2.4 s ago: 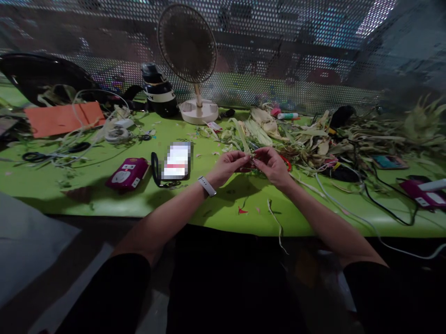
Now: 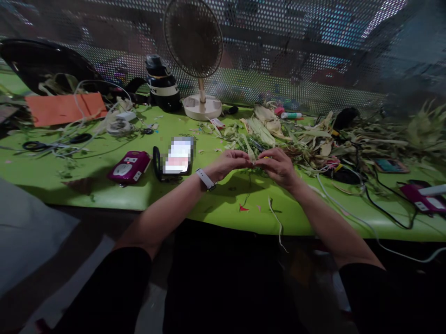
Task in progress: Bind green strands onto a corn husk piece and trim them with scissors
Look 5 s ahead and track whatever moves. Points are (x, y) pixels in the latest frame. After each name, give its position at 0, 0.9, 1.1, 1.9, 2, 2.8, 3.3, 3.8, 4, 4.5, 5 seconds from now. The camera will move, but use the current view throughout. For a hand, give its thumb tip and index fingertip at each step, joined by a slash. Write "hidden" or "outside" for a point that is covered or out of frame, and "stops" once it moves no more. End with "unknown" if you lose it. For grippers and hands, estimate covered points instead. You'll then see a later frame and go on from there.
right hand: (259, 165)/(254, 166) (259, 157)/(259, 159) (258, 159)/(259, 161) (260, 158)/(260, 161) (259, 158)/(260, 162) (261, 157)/(262, 157) (262, 165)/(255, 163) (262, 166)/(255, 167) (261, 166)/(255, 166) (260, 161)/(257, 161) (259, 160)/(258, 161)

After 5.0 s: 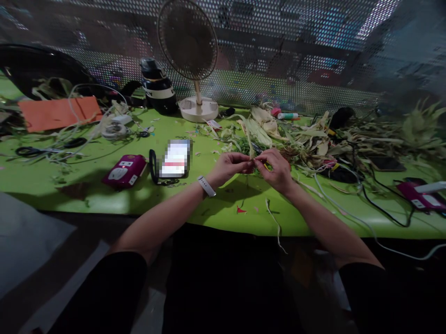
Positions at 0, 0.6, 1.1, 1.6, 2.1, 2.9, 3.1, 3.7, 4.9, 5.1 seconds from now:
left hand: (255, 165)/(253, 162) (255, 165)/(252, 163) (253, 162)/(252, 161) (249, 161)/(250, 160) (248, 161)/(250, 160) (255, 160)/(254, 161) (254, 160)/(254, 160) (255, 161)/(253, 162) (249, 159)/(248, 160) (249, 158)/(248, 159)

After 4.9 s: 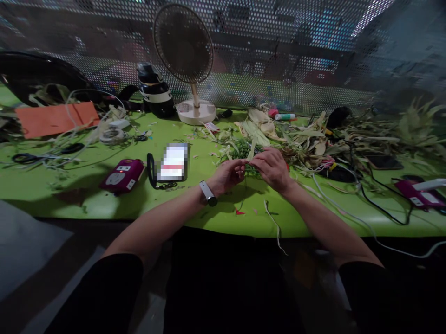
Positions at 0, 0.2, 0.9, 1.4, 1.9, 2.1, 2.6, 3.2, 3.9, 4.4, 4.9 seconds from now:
left hand: (247, 161)/(246, 162) (247, 160)/(246, 161) (246, 162)/(244, 163) (250, 162)/(249, 165) (249, 160)/(248, 162) (248, 161)/(248, 163) (250, 160)/(248, 164) (252, 162)/(249, 166) (254, 170)/(249, 172) stops
right hand: (253, 164)/(247, 163) (253, 165)/(246, 164) (254, 167)/(247, 167) (254, 162)/(257, 159) (254, 161)/(253, 156) (253, 165)/(249, 163) (253, 164)/(250, 163) (253, 162)/(253, 163) (253, 163)/(254, 165) (253, 163)/(248, 161) (257, 159)/(257, 160)

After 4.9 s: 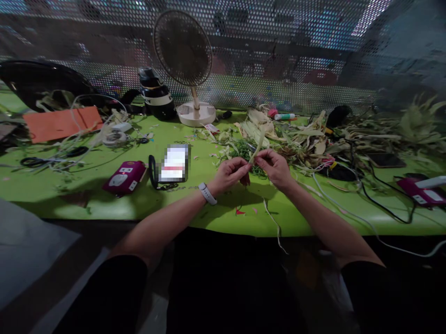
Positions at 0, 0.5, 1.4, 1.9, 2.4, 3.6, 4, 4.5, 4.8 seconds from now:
left hand: (253, 166)/(249, 173) (252, 164)/(248, 169) (252, 165)/(246, 162) (249, 163)/(244, 162) (252, 166)/(248, 163) (246, 162)/(245, 163) (246, 162)/(246, 164) (250, 164)/(248, 161) (253, 164)/(250, 163)
right hand: (255, 159)/(256, 160) (259, 154)/(260, 161) (253, 162)/(256, 163) (253, 159)/(257, 162) (249, 162)/(256, 163) (250, 167)/(249, 166) (250, 165)/(249, 165) (252, 159)/(254, 161) (252, 157)/(253, 158)

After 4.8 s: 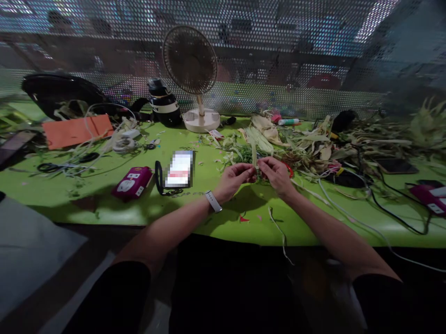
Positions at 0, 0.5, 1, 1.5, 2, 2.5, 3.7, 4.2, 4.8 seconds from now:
right hand: (256, 163)/(257, 164) (260, 159)/(264, 168) (264, 157)/(267, 169) (256, 166)/(261, 174) (255, 170)/(258, 176) (255, 171)/(259, 177) (255, 171)/(254, 171) (256, 165)/(256, 167) (256, 165)/(254, 168)

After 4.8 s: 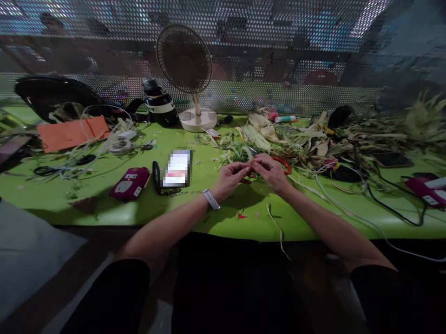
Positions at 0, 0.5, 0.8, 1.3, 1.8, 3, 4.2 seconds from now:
right hand: (252, 163)/(251, 165) (262, 154)/(264, 163) (253, 166)/(257, 172) (251, 166)/(255, 171) (252, 167)/(254, 170) (246, 166)/(252, 173) (253, 163)/(253, 165)

